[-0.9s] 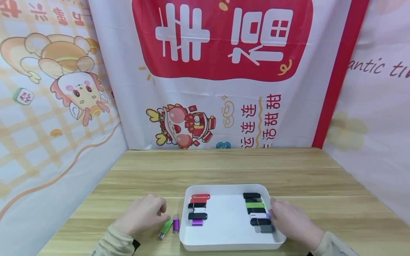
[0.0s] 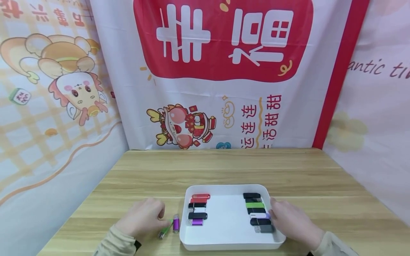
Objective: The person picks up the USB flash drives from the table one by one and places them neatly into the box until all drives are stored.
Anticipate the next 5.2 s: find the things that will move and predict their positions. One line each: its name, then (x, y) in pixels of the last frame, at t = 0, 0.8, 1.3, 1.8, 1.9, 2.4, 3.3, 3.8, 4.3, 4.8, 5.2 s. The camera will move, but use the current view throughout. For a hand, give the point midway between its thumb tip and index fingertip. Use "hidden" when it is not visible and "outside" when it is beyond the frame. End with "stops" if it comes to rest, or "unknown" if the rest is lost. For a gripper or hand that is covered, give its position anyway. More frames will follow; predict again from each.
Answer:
green USB flash drive: (165, 230) (167, 227) (167, 226) (168, 227) (168, 227) (168, 225) (172, 213) (176, 210) (184, 205) (192, 209) (198, 218)
left hand: (162, 223) (159, 233) (158, 233) (156, 233) (156, 232) (157, 232) (163, 219) (166, 216) (175, 213) (182, 215) (185, 221)

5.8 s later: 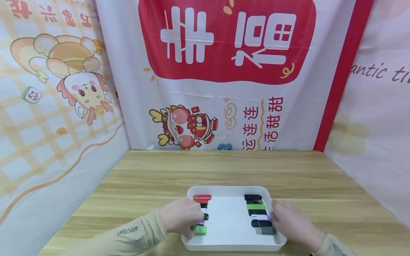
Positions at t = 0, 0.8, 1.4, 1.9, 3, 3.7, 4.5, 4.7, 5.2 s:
left hand: (186, 225) (190, 224) (177, 209) (166, 217) (174, 225) (175, 224) (170, 221) stops

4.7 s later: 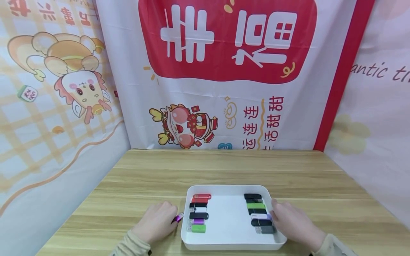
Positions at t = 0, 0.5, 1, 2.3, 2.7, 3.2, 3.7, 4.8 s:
purple USB flash drive with clear cap: (178, 218) (178, 219) (179, 220) (175, 209) (177, 202) (186, 204) (193, 210) hidden
left hand: (170, 221) (171, 222) (172, 221) (170, 212) (175, 206) (182, 207) (188, 212) unknown

